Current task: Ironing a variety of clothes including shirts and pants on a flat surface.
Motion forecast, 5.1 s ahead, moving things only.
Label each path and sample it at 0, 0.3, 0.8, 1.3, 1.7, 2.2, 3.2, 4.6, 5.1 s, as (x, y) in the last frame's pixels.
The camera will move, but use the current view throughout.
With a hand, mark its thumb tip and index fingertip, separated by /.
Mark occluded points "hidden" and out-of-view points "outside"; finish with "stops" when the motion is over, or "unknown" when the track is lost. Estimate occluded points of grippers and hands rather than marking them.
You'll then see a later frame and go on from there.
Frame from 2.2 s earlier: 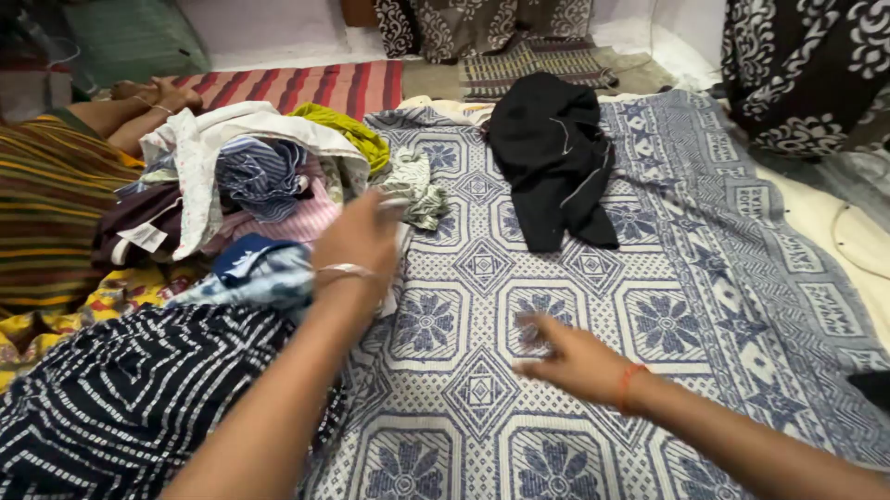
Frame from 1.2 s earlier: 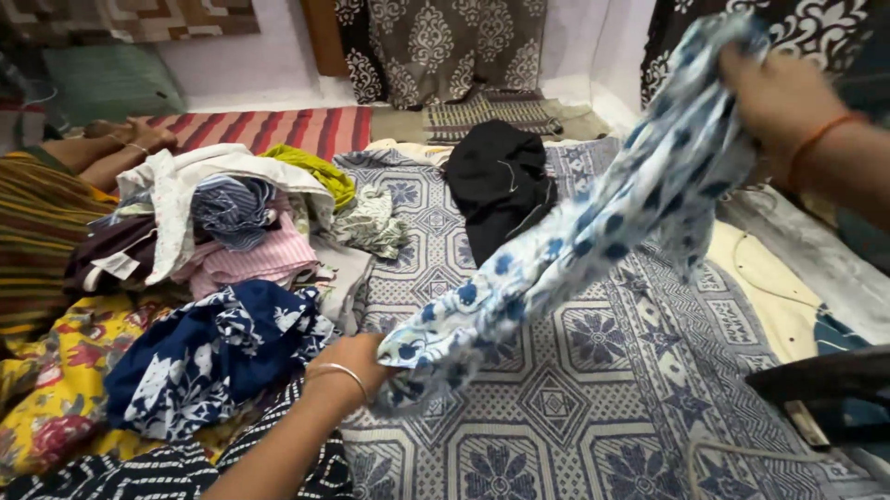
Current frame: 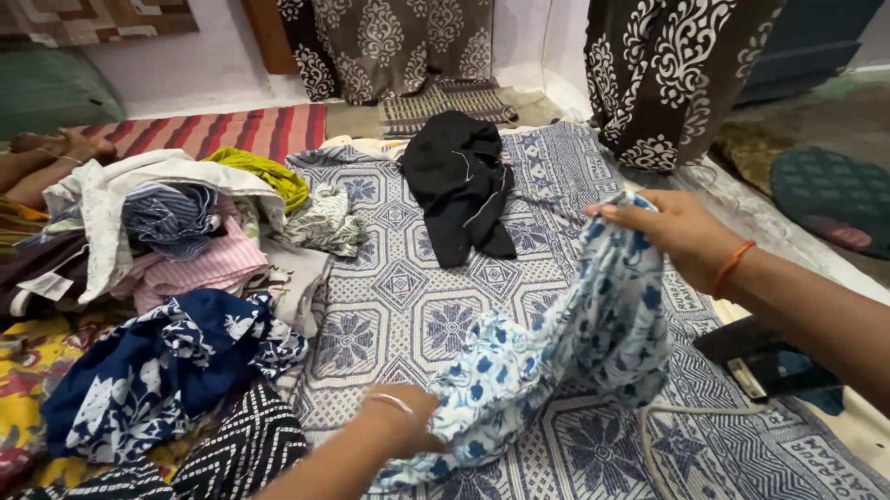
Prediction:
white and blue floral top: (556, 354) (540, 327) (482, 329) (537, 433) (510, 320) (501, 303) (493, 318) (509, 358) (509, 351)
left hand: (450, 459)/(428, 413) (502, 354)/(486, 335) (392, 255)/(379, 246) (364, 481)/(344, 460) (369, 243)/(308, 202) (469, 427)/(428, 392) (398, 395)/(396, 414) (383, 454)/(362, 450) (407, 465)/(387, 479)
right hand: (608, 212)/(592, 219) (586, 178)/(579, 196) (662, 284)/(648, 254) (808, 473)/(772, 465) (659, 199)/(656, 178) (579, 370)/(596, 368) (618, 321)/(613, 327) (676, 427)/(673, 436) (653, 447)/(652, 442)

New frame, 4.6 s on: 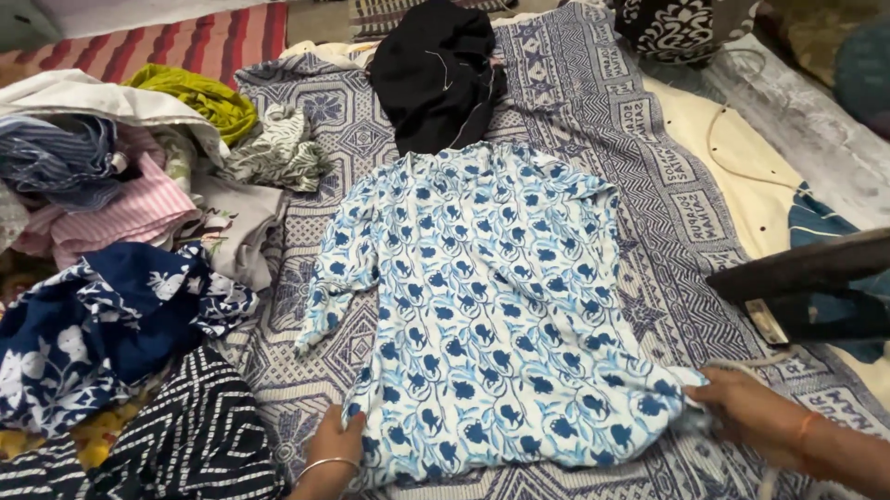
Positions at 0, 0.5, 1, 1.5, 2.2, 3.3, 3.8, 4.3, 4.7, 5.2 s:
white and blue floral top: (494, 312) (492, 307) (491, 334) (498, 331) (493, 304) (490, 336) (491, 327) (486, 303) (477, 287) (468, 302)
black electric iron: (818, 292) (818, 292) (818, 292) (818, 292) (818, 292) (818, 292) (818, 292) (702, 284) (505, 386) (436, 461)
left hand: (360, 415)/(339, 409) (378, 435)/(358, 448) (336, 436)/(319, 417) (372, 499)/outside (369, 286)/(353, 292) (356, 469)/(331, 478) (333, 453)/(326, 462) (319, 481)/(309, 491) outside outside
right hand: (687, 389)/(683, 398) (658, 412)/(657, 404) (685, 422)/(666, 348) (678, 422)/(673, 417) (604, 225)/(608, 231) (720, 434)/(718, 405) unknown

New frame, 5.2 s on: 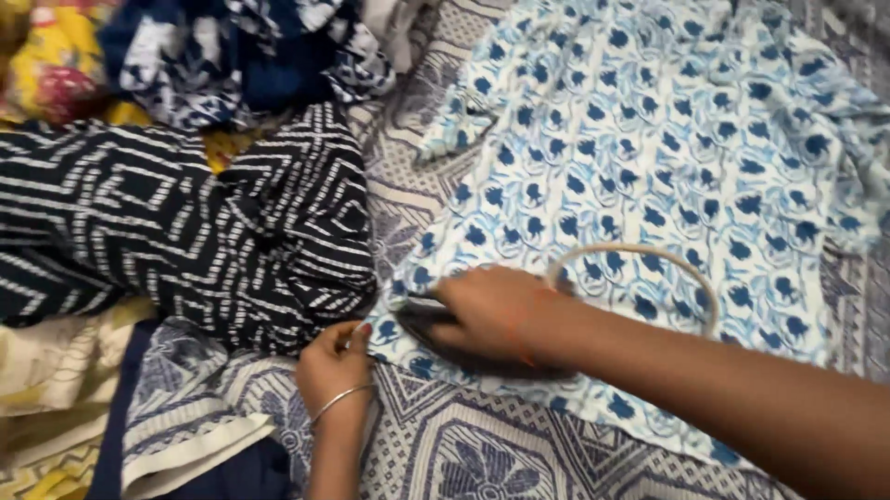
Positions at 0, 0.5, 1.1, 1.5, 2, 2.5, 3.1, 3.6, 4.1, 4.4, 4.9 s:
white and blue floral top: (640, 208) (633, 198) (648, 217) (648, 217) (648, 217) (648, 217) (648, 217) (648, 217) (648, 217) (663, 209) (648, 222)
black electric iron: (480, 333) (503, 329) (635, 240) (741, 392) (812, 300) (778, 428) (764, 197) (632, 340) (641, 150) (591, 195) (538, 207)
left hand: (365, 325)/(357, 326) (363, 328)/(357, 325) (439, 315)/(427, 287) (561, 282)/(542, 230) (558, 286)/(539, 235) (512, 268)/(488, 222) (504, 265)/(478, 223) (474, 260)/(464, 222) (483, 184)/(463, 178) (527, 136)/(507, 142) (494, 126)/(493, 142)
right hand: (440, 335)/(453, 314) (476, 319)/(492, 298) (612, 202)/(628, 191) (729, 353)/(761, 345) (825, 248)/(862, 256) (778, 416)/(791, 383) (757, 155)/(784, 151) (623, 359)/(627, 328) (625, 97)/(651, 101) (591, 153)/(602, 156) (546, 163)/(558, 168)

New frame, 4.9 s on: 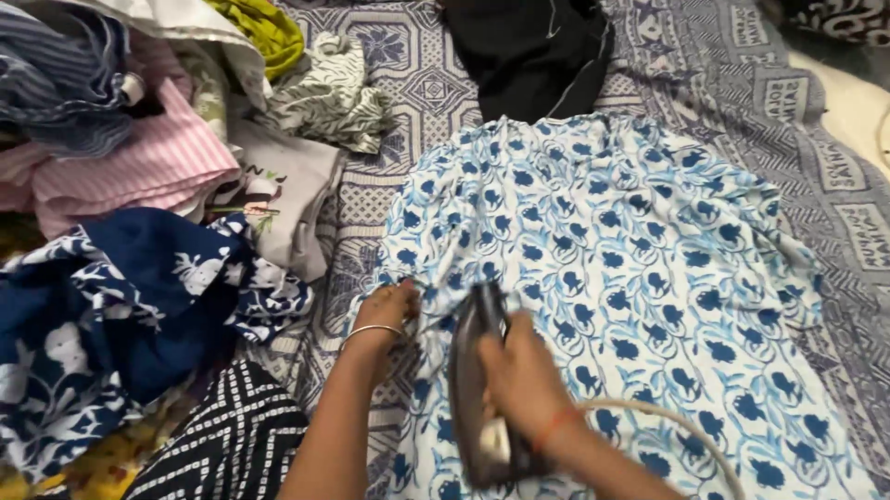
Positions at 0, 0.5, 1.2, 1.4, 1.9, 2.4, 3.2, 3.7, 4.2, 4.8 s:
white and blue floral top: (605, 333) (582, 336) (562, 320) (562, 320) (562, 320) (562, 320) (562, 320) (552, 339) (549, 343) (504, 380)
black electric iron: (494, 392) (535, 248) (613, 374) (616, 284) (640, 245) (799, 447) outside outside outside outside
left hand: (410, 289)/(415, 301) (431, 294)/(423, 280) (496, 335)/(475, 276) (529, 330)/(508, 278) (536, 320)/(511, 272) (513, 389)/(485, 335) (464, 419)/(391, 397) (458, 410)/(391, 395) (433, 375)/(398, 386) (349, 425)/(328, 404)
right hand: (483, 340)/(496, 332) (522, 190)/(543, 198) (612, 333)/(633, 323) (607, 232)/(626, 233) (638, 197)/(671, 192) (817, 409)/(856, 407) outside outside outside outside

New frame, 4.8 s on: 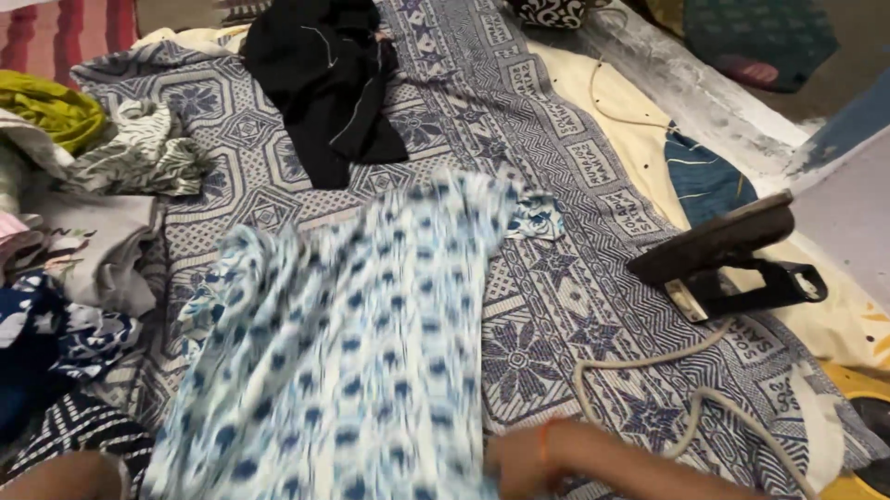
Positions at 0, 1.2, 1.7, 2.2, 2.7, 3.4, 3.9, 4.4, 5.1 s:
white and blue floral top: (369, 361) (376, 405) (366, 391) (367, 367) (354, 354) (358, 359) (371, 382) (362, 403) (363, 396)
black electric iron: (730, 260) (730, 260) (730, 260) (730, 260) (730, 260) (730, 260) (730, 260) (730, 260) (589, 306)
left hand: (219, 441)/(199, 433) (331, 318)/(314, 292) (300, 312)/(285, 313) (297, 292)/(312, 263) (445, 338)/(427, 321) (422, 366)/(415, 364) (367, 336)/(358, 303) (255, 400)/(240, 357) (319, 398)/(290, 349)
right hand: (509, 452)/(504, 443) (492, 254)/(502, 254) (541, 214)/(551, 214) (579, 176)/(589, 165) (533, 258)/(518, 234) (565, 265)/(567, 263) (664, 321)/(670, 317) (729, 299)/(732, 299) (567, 280)/(590, 271)

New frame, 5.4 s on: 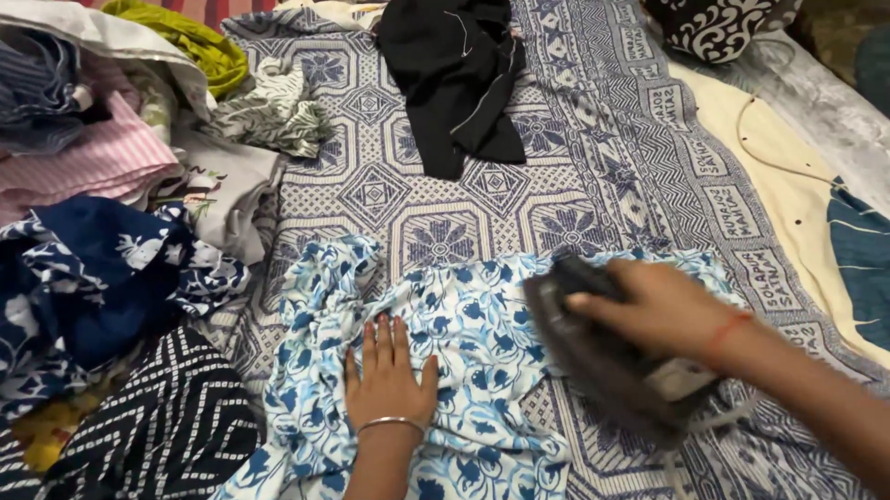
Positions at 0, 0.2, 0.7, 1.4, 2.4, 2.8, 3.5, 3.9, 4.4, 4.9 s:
black electric iron: (619, 350) (513, 342) (598, 287) (709, 284) (719, 328) (655, 289) (488, 295) (491, 351) (486, 301) (588, 374)
left hand: (431, 359)/(393, 317) (435, 351)/(392, 311) (435, 348)/(393, 308) (433, 354)/(394, 310) (428, 354)/(390, 311) (429, 353)/(389, 313) (394, 342)/(369, 309) (386, 349)/(365, 314) (385, 362)/(363, 320) (386, 358)/(362, 320)
right hand: (571, 306)/(606, 303) (487, 309)/(513, 298) (577, 246)/(611, 244) (699, 236)/(736, 246) (711, 283)/(736, 294) (642, 247)/(667, 251) (465, 273)/(482, 259) (476, 343)/(486, 321) (462, 282)/(476, 264) (569, 343)/(589, 327)

